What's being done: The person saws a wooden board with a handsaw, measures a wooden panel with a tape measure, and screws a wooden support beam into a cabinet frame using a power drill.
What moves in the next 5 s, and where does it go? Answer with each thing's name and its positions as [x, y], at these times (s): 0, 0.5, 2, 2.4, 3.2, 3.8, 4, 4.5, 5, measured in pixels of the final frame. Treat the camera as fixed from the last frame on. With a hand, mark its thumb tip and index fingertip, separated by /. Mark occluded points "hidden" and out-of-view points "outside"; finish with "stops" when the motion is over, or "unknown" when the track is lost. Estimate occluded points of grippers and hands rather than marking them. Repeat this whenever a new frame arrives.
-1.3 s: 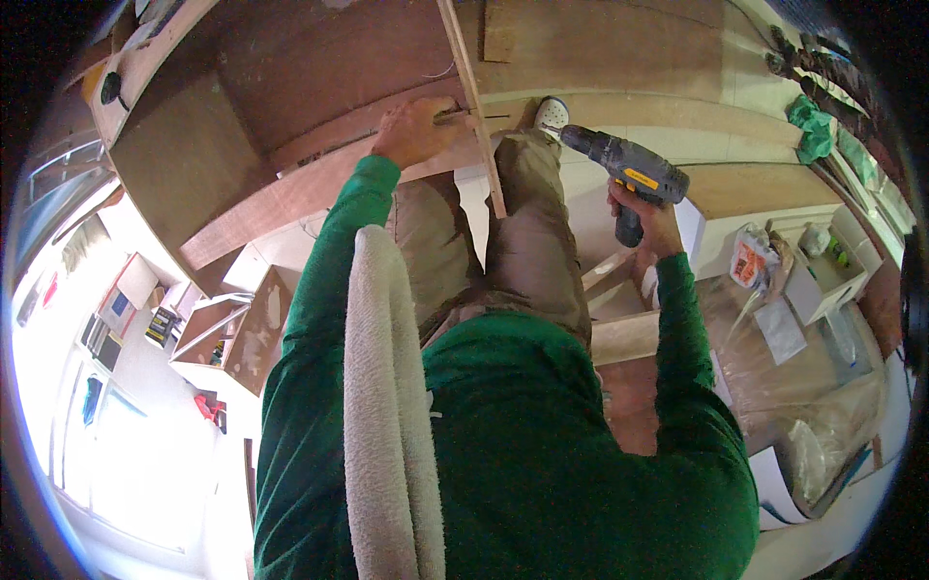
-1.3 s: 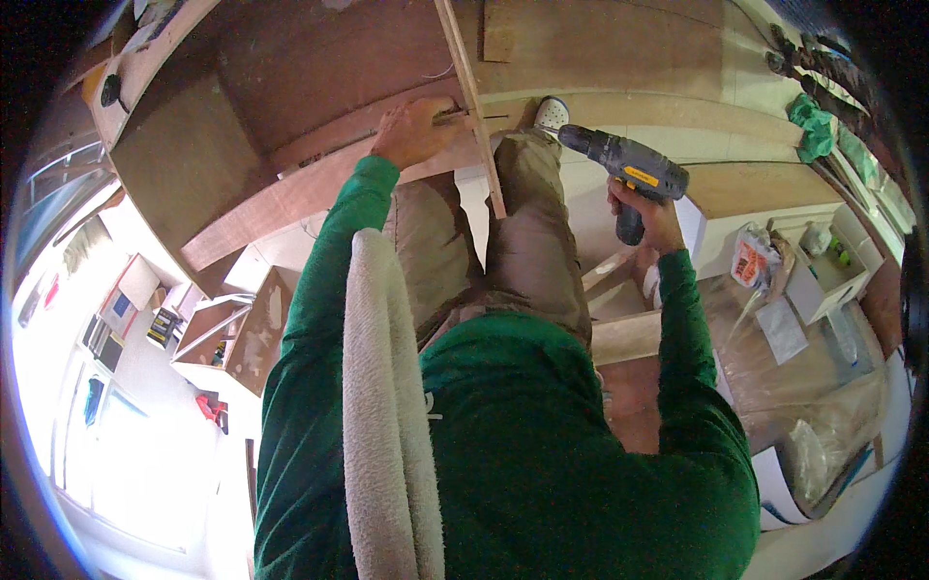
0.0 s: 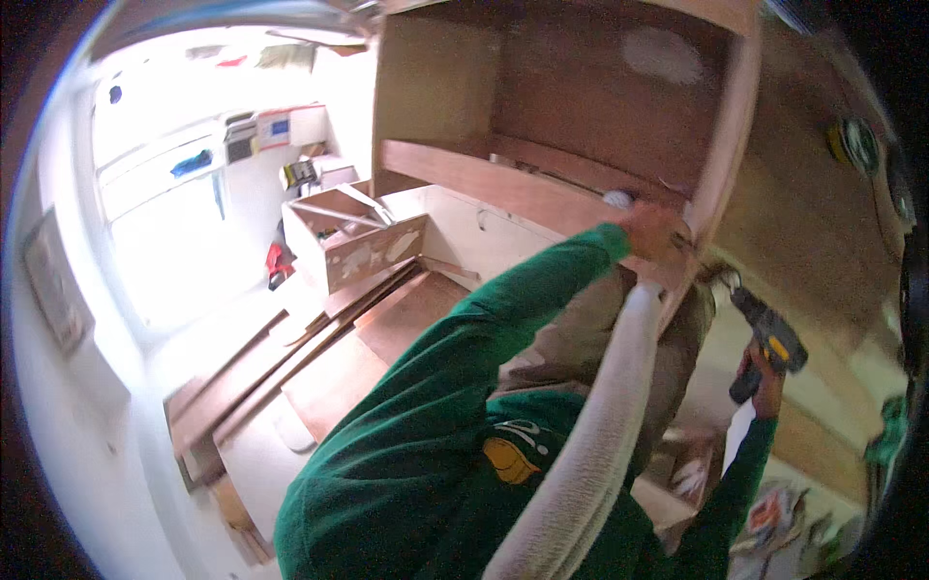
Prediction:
grey and yellow cordless drill: [769, 336] [775, 332] [770, 325] [767, 327] [771, 318] [769, 314] [769, 314] [764, 310] [761, 305]
left hand: [685, 259]/[688, 245] [689, 247]/[695, 226] [679, 253]/[668, 235] [681, 253]/[669, 236] [680, 257]/[670, 234] [683, 257]/[670, 242] stops
right hand: [758, 353]/[758, 356] [766, 349]/[766, 346] [749, 337]/[749, 339] [745, 337]/[746, 338] [752, 330]/[750, 332] [748, 332]/[750, 325] [749, 331]/[750, 323] [744, 330]/[745, 322] [740, 320]/[741, 323]

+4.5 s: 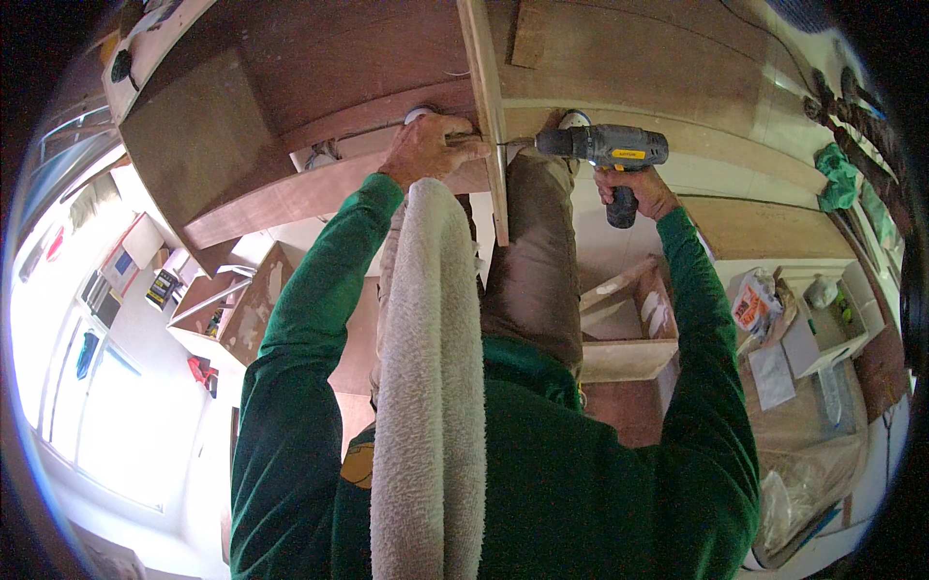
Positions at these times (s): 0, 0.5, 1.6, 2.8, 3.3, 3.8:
grey and yellow cordless drill: [614, 146] [605, 144] [597, 138] [645, 239] [579, 335] [518, 347]
left hand: [487, 151]/[470, 138] [487, 152]/[466, 145] [481, 159]/[466, 132] [349, 56]/[345, 41] unknown
right hand: [601, 179]/[599, 169] [589, 172]/[595, 174] [581, 166]/[582, 153] [627, 255]/[627, 255] [555, 337]/[552, 343] [489, 337]/[488, 335]

